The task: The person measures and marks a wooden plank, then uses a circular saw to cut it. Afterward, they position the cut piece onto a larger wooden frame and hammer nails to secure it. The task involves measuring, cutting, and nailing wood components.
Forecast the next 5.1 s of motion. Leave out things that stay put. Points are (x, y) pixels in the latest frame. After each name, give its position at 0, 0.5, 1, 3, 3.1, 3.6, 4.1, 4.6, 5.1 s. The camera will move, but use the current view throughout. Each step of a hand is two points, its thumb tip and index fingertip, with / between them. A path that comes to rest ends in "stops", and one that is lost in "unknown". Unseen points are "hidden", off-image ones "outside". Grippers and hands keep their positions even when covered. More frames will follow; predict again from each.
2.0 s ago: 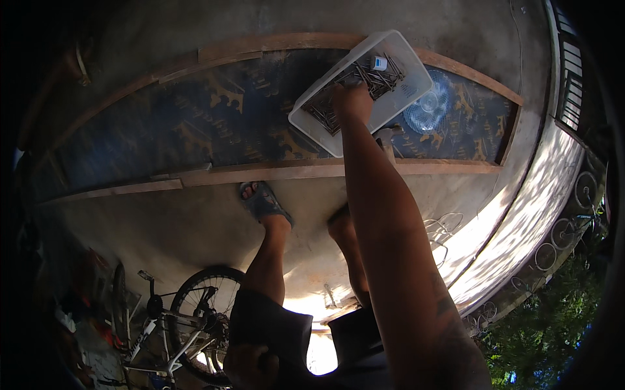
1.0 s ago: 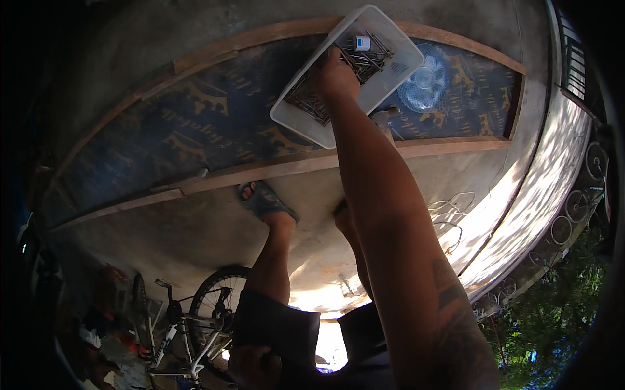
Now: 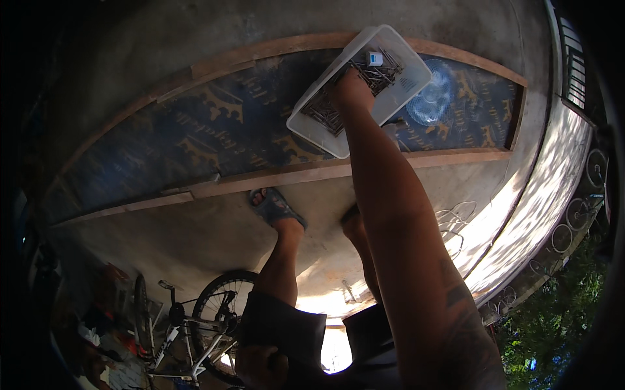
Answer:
claw hammer with wooden handle: (394, 132) (394, 132) (394, 132) (467, 315) (466, 321) (142, 299) (44, 214) (58, 164) (75, 124)
short wooden crosspiece: (70, 196) (70, 196) (70, 196) (70, 196) (70, 196) (70, 196) (70, 196) (70, 196) (72, 179)
left hand: (281, 357)/(273, 349) (281, 358)/(273, 350) (281, 357)/(273, 350) (248, 345)/(249, 337) (231, 347)/(236, 339) (198, 339)/(207, 334) (116, 364)/(125, 367) (68, 247)/(72, 244) (77, 184)/(78, 185)
right hand: (329, 83)/(348, 78) (340, 71)/(349, 73) (340, 76)/(348, 77) (405, 282)/(416, 274) (400, 286)/(412, 277) (189, 293)/(209, 284) (42, 223)/(40, 203) (62, 179)/(61, 165) (78, 135)/(78, 123)

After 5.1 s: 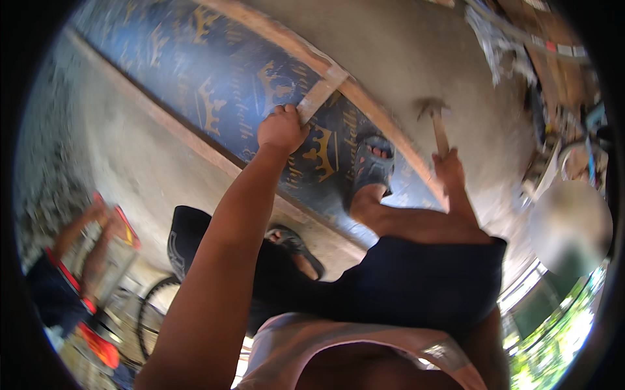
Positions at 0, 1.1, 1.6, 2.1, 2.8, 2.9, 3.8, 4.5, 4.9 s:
claw hammer with wooden handle: (439, 135) (427, 123) (402, 130) (401, 135) (397, 142) (397, 142) (393, 141) stops
short wooden crosspiece: (309, 105) (306, 124) (312, 125) (294, 124) (272, 123) (280, 124) (300, 128) (310, 126) (309, 125)
left hand: (312, 131)/(288, 117) (301, 146)/(284, 133) (303, 150)/(286, 135) (300, 140)/(279, 134) (284, 139)/(271, 131) (290, 143)/(272, 136) (297, 150)/(278, 136) (301, 151)/(286, 138) (301, 151)/(285, 138)
right hand: (434, 155)/(450, 155) (415, 155)/(412, 142) (399, 163)/(395, 149) (398, 159)/(395, 148) (392, 162)/(391, 160) (391, 163)/(391, 161) (385, 161)/(386, 158) (388, 166)/(388, 160) (388, 165)/(388, 159)

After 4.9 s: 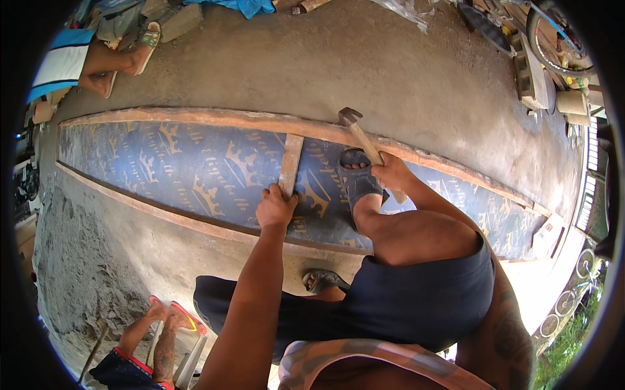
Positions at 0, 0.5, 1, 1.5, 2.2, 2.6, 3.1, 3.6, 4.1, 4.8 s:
claw hammer with wooden handle: (367, 147) (367, 145) (366, 145) (367, 145) (366, 143) (367, 143) (359, 136) (327, 153) (331, 136) (338, 144)
right hand: (373, 169)/(374, 163) (371, 167)/(372, 163) (372, 168)/(372, 163) (373, 168)/(375, 164) (373, 167)/(373, 160) (372, 167)/(373, 161) (372, 164)/(373, 153) (352, 170)/(355, 156) (353, 159)/(357, 148) (359, 163)/(362, 149)

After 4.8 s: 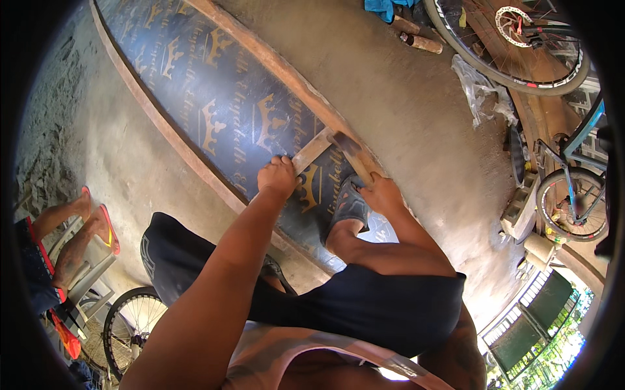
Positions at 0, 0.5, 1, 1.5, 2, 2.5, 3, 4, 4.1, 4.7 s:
claw hammer with wooden handle: (357, 162) (364, 156) (364, 157) (358, 161) (387, 179) (403, 174) (401, 173) (391, 145) stops
short wooden crosspiece: (303, 159) (304, 162) (299, 167) (295, 169) (302, 162) (300, 162) (301, 161) (297, 175) (297, 175) (292, 178)
left hand: (300, 179)/(283, 165) (295, 185)/(277, 169) (280, 186)/(272, 179) (274, 188)/(269, 179) (291, 191)/(274, 175) (285, 191)/(273, 176) (285, 191)/(273, 176) (283, 201)/(272, 192) (282, 201)/(272, 192) (243, 176)/(222, 168)
right hand: (365, 189)/(373, 179) (365, 184)/(373, 171) (362, 181)/(369, 170) (363, 189)/(370, 177) (381, 205)/(387, 198) (396, 186)/(396, 190) (392, 188)/(407, 187) (326, 162)/(316, 150) (325, 161)/(316, 150) (323, 168)/(310, 147)

